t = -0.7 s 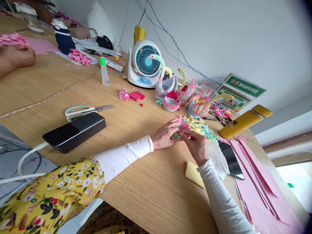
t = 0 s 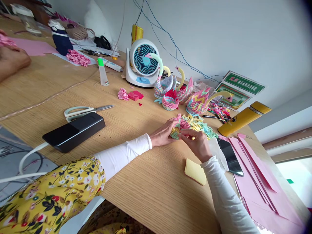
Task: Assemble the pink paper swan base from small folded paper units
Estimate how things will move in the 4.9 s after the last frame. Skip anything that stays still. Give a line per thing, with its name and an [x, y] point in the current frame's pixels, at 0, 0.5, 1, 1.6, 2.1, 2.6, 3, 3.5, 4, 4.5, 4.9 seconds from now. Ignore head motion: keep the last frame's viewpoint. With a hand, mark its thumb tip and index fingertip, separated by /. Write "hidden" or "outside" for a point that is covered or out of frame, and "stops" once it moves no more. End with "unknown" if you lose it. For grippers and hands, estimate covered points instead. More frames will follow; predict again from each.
green folded paper unit: hidden hidden hidden hidden hidden hidden [198, 126] [183, 130] [181, 126] [189, 124] [185, 127]
left hand: [177, 139]/[181, 123] [178, 139]/[181, 119] [180, 139]/[180, 116] [177, 138]/[181, 126] [179, 137]/[180, 134] [177, 137]/[181, 133] [180, 131]/[183, 125] [187, 136]/[185, 128] [181, 129]/[182, 126] [174, 130]/[178, 127] [174, 134]/[178, 131]
right hand: [179, 135]/[179, 133] [179, 134]/[179, 134] [179, 135]/[179, 133] [211, 126]/[209, 126] [208, 134]/[211, 135] [209, 128]/[209, 130] [200, 130]/[193, 125] [187, 130]/[185, 128] [186, 126]/[185, 125] [191, 124]/[189, 122] [185, 128]/[184, 127]

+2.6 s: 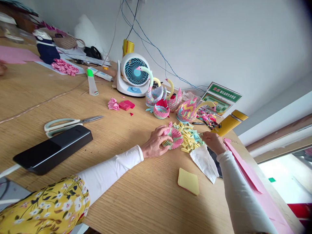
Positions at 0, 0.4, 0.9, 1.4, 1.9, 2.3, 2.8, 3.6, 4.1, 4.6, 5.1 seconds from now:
green folded paper unit: hidden [188, 135] [174, 140] [172, 136] [179, 134] [176, 136] [174, 140] [170, 142] [170, 142] hidden hidden
left hand: [169, 146]/[172, 142] [171, 141]/[174, 135] [178, 146]/[175, 138] [172, 139]/[173, 136] [166, 140]/[169, 136] [166, 144]/[169, 141] [166, 144]/[170, 142] [167, 144]/[170, 139] [165, 144]/[170, 139] [165, 145]/[171, 138] [166, 146]/[172, 133]
right hand: [198, 136]/[198, 137] [189, 140]/[184, 135] [178, 140]/[176, 137] [176, 137]/[176, 135] [181, 135]/[180, 132] [176, 137]/[175, 136] [174, 141]/[173, 137] [171, 142]/[170, 140] [169, 144]/[168, 142] [169, 144]/[169, 142] [174, 141]/[174, 135]

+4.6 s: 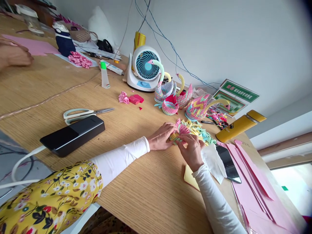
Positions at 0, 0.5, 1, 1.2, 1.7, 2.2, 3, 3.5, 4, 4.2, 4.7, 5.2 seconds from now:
pink paper swan base: [180, 132] [182, 132] [185, 133] [184, 134] [184, 134] [184, 134] [187, 134] stops
light blue folded paper unit: hidden hidden hidden hidden hidden hidden [194, 131] [184, 134] [187, 132] [187, 132] [186, 134] [195, 131]
left hand: [173, 140]/[180, 134] [174, 141]/[182, 130] [171, 141]/[181, 132] [170, 141]/[181, 132] [169, 141]/[180, 131] [168, 141]/[180, 131] [178, 132]/[181, 130] [185, 136]/[184, 132] [186, 133]/[186, 133] [186, 132]/[188, 131] [188, 136]/[188, 138] [187, 132]/[181, 134]
right hand: [177, 140]/[177, 138] [182, 138]/[183, 131] [213, 135]/[212, 132] [216, 136]/[214, 134] [207, 136]/[207, 137] [206, 138]/[205, 138] [199, 133]/[197, 132] [190, 135]/[188, 134] [190, 136]/[187, 131] [192, 135]/[188, 132] [192, 134]/[189, 133] [201, 131]/[199, 130]

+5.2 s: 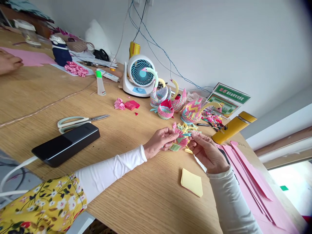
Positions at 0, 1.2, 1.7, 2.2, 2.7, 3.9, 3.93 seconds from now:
light blue folded paper unit: [188, 135] [174, 138] [183, 135] [180, 137] stops
right hand: [193, 134]/[192, 134] [178, 137]/[178, 136] [186, 136]/[188, 135] [182, 137]/[184, 139] stops

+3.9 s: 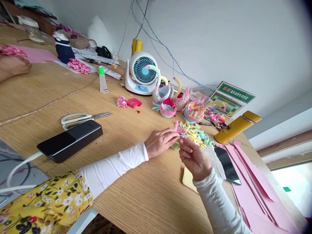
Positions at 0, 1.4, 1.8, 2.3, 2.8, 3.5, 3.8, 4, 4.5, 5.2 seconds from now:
light blue folded paper unit: [182, 136] [186, 136] [181, 140] [180, 141] stops
left hand: [178, 138]/[179, 136] [173, 140]/[176, 139] [174, 142]/[176, 140] stops
right hand: [184, 137]/[185, 137] [188, 136]/[187, 137] [183, 140]/[181, 139] stops

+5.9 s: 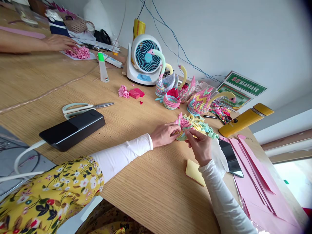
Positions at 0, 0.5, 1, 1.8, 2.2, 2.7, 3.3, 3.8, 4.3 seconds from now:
light blue folded paper unit: [184, 135] [184, 134] [184, 134] [191, 130] [190, 130] [188, 131] [187, 132] [185, 133] [190, 131]
left hand: [179, 134]/[179, 133] [179, 135]/[179, 133] [179, 134]/[179, 133] [182, 130]/[183, 129] [186, 132]/[187, 131] [185, 132]/[185, 131] [183, 133]/[185, 132] [181, 133]/[188, 132] [182, 136]/[182, 136]
right hand: [186, 132]/[184, 132] [186, 132]/[184, 132] [186, 133]/[184, 132] [195, 129]/[195, 128] [191, 131]/[194, 131] [190, 131]/[190, 130] [187, 132]/[189, 132] [186, 133]/[187, 134] [193, 131]/[195, 130]

